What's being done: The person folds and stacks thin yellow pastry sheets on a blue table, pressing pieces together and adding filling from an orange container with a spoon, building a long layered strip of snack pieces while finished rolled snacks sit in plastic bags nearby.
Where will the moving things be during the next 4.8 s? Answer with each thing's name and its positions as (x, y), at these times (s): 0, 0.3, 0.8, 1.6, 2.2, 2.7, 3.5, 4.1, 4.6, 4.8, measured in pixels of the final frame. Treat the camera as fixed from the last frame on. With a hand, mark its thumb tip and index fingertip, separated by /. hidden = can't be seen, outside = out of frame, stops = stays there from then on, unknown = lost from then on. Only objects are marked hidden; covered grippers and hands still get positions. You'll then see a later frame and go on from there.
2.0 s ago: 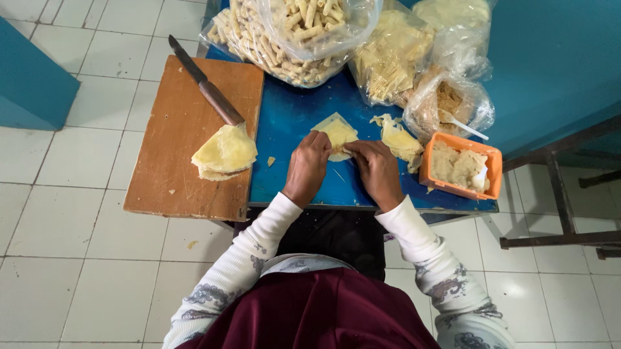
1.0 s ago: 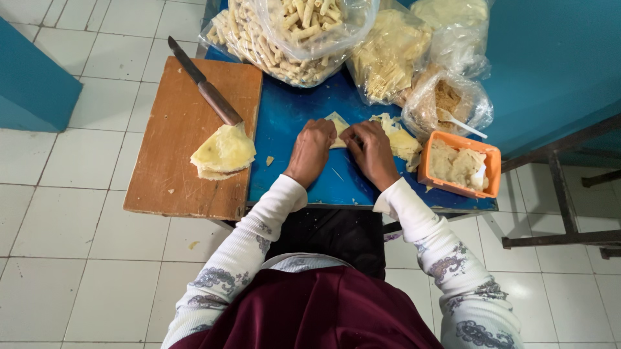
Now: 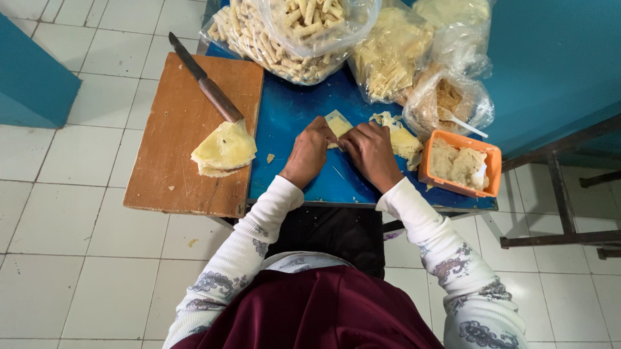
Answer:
small pastry wrapper roll: (336, 141) (336, 142) (337, 142) (336, 141) (336, 143) (339, 141) (338, 142) (352, 167) (351, 176) (352, 176)
left hand: (331, 137)/(338, 136) (329, 137)/(338, 136) (336, 147)/(335, 139) (335, 136)/(335, 134) (335, 132)/(335, 133) (335, 132)/(336, 132) (322, 133)/(326, 127) (315, 134)/(324, 123) (345, 195)/(346, 181) (347, 188)/(343, 183)
right hand: (337, 140)/(341, 138) (332, 151)/(343, 142) (342, 145)/(341, 141) (339, 145)/(341, 135) (339, 149)/(334, 143) (351, 153)/(347, 146) (350, 149)/(347, 145) (362, 177)/(360, 172) (354, 189)/(355, 182) (356, 186)/(356, 180)

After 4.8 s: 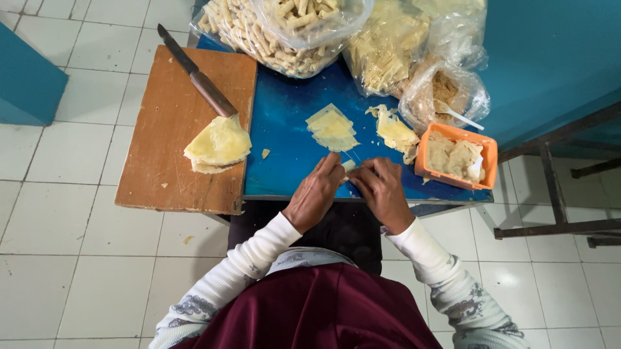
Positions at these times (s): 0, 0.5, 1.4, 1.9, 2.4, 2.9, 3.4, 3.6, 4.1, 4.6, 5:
white plastic spoon: (459, 116) (459, 116) (459, 116) (459, 116) (459, 116) (455, 116) (451, 115) (455, 107) (457, 113) (458, 115) (405, 120)
small pastry wrapper roll: (348, 170) (346, 171) (347, 167) (343, 157) (348, 153) outside stops
left hand: (343, 182)/(340, 178) (340, 171)/(340, 168) (343, 170)/(341, 165) (318, 151)/(316, 144) (309, 148)/(308, 139) (321, 139)/(310, 131) (318, 136)/(316, 134) (319, 136)/(319, 136) (324, 142)/(319, 127) (318, 138)/(318, 119) (319, 139)/(318, 115)
right hand: (353, 180)/(352, 174) (349, 178)/(352, 172) (362, 175)/(353, 165) (364, 167)/(348, 147) (358, 158)/(352, 154) (430, 47)/(423, 40) (454, 109)/(453, 109) (460, 102)/(458, 102) (459, 109)/(456, 106) (459, 111)/(457, 106) (410, 122)/(406, 118)

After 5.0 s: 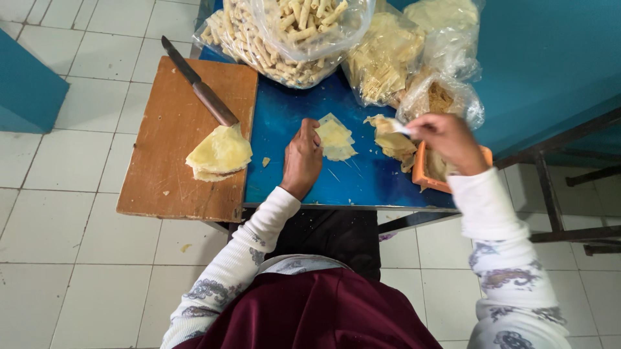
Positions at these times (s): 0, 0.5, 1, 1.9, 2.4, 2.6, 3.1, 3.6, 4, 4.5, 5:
white plastic spoon: (403, 129) (350, 147) (362, 139) (454, 126) stops
small pastry wrapper roll: (336, 139) (336, 139) (336, 139) (336, 139) (337, 142) (336, 143) (338, 140) (335, 157) (333, 162) (333, 159) (333, 154)
left hand: (318, 147)/(317, 125) (319, 142)/(317, 123) (321, 142)/(322, 122) (320, 142)/(320, 124) (335, 147)/(330, 126) (340, 160)/(334, 134) (330, 135)/(333, 133) (331, 157)/(329, 155) (331, 162)/(328, 158) (328, 159)/(329, 151) (330, 160)/(330, 148)
right hand: (408, 131)/(403, 127) (361, 148)/(361, 149) (370, 143)/(372, 140) (355, 150)/(356, 147) (350, 157)/(347, 147) (346, 153)/(346, 149) (343, 140)/(343, 135) (340, 160)/(341, 153) (336, 166)/(339, 161) (338, 163)/(339, 157) (346, 164)/(341, 156)

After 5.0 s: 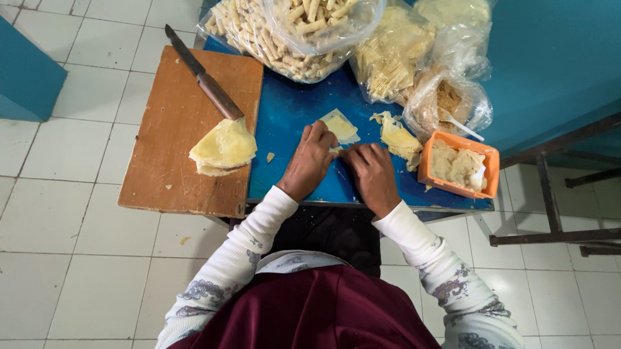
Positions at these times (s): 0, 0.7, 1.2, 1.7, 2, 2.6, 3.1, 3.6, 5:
white plastic spoon: (462, 126) (462, 126) (462, 126) (459, 124) (457, 122) (455, 123) (460, 120) (449, 130) (347, 169)
small pastry wrapper roll: (337, 150) (336, 143) (351, 117) (336, 4) (336, 4) (336, 4) (336, 4) (336, 4) hidden
small pastry wrapper roll: (339, 127) (339, 127) (339, 127) (344, 129) (367, 130) (331, 159) stops
left hand: (333, 156)/(333, 144) (316, 129)/(315, 116) (325, 121)/(317, 108) (337, 118)/(333, 108) (360, 127)/(354, 113) (313, 161)/(313, 140) (310, 167)/(310, 144) (310, 165)/(307, 158) (318, 162)/(318, 156)
right hand: (349, 161)/(344, 152) (350, 154)/(339, 137) (362, 118)/(353, 113) (446, 50)/(439, 38) (456, 108)/(454, 108) (455, 115)/(454, 116) (462, 118)/(459, 114) (450, 120)/(450, 119) (361, 175)/(357, 169)

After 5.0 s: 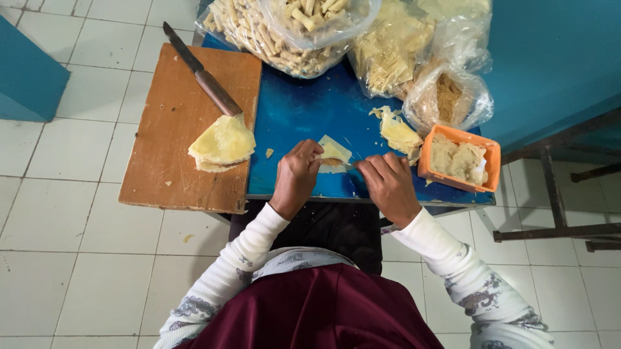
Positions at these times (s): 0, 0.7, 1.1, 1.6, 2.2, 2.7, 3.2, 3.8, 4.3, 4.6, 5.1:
white plastic spoon: (347, 165) (412, 135) (454, 115) stops
small pastry wrapper roll: (332, 155) (332, 155) (332, 155) (331, 156) (329, 154) (329, 157) (329, 158) (327, 156) (324, 142) (324, 141) hidden
left hand: (319, 158)/(318, 153) (324, 171)/(322, 153) (326, 176)/(323, 155) (327, 177)/(324, 157) (321, 157)/(320, 157) (327, 161)/(324, 158) (323, 159)/(323, 155) (325, 159)/(322, 153) (321, 174)/(326, 157) (322, 175)/(327, 158) (313, 179)/(325, 159)
right hand: (362, 170)/(358, 165) (425, 116)/(417, 114) (348, 168)/(352, 166) (343, 170)/(341, 158) (337, 153)/(339, 151) (333, 163)/(332, 156) (333, 159)/(335, 155) (333, 159)/(332, 152) (345, 147)/(329, 124) (333, 146)/(324, 124) (396, 28)/(396, 27)

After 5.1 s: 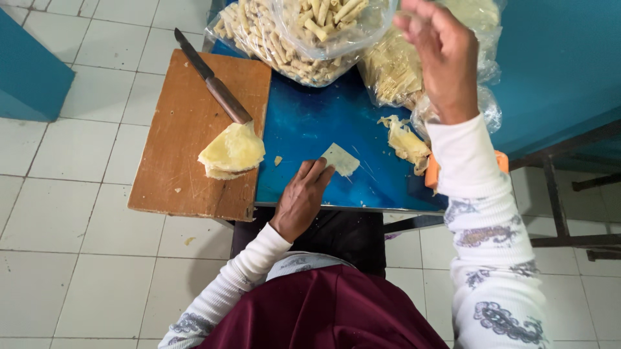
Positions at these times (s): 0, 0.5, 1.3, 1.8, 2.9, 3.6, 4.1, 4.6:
ragged pastry sheet piece: (408, 144) (409, 141) (402, 148) (376, 168) (351, 183) (339, 190) (329, 178) (340, 168)
left hand: (319, 186)/(331, 166) (323, 182)/(331, 165) (401, 161)/(386, 138) (369, 148)/(379, 160) (342, 174)/(347, 183) (333, 180)/(342, 184) (326, 168)/(334, 168) (338, 157)/(333, 158)
right hand: (406, 39)/(406, 38) (407, 118)/(404, 118) (417, 131)/(413, 127) (383, 150)/(373, 138) (415, 141)/(406, 131) (342, 197)/(346, 186) (402, 153)/(398, 150) (403, 134)/(405, 133)

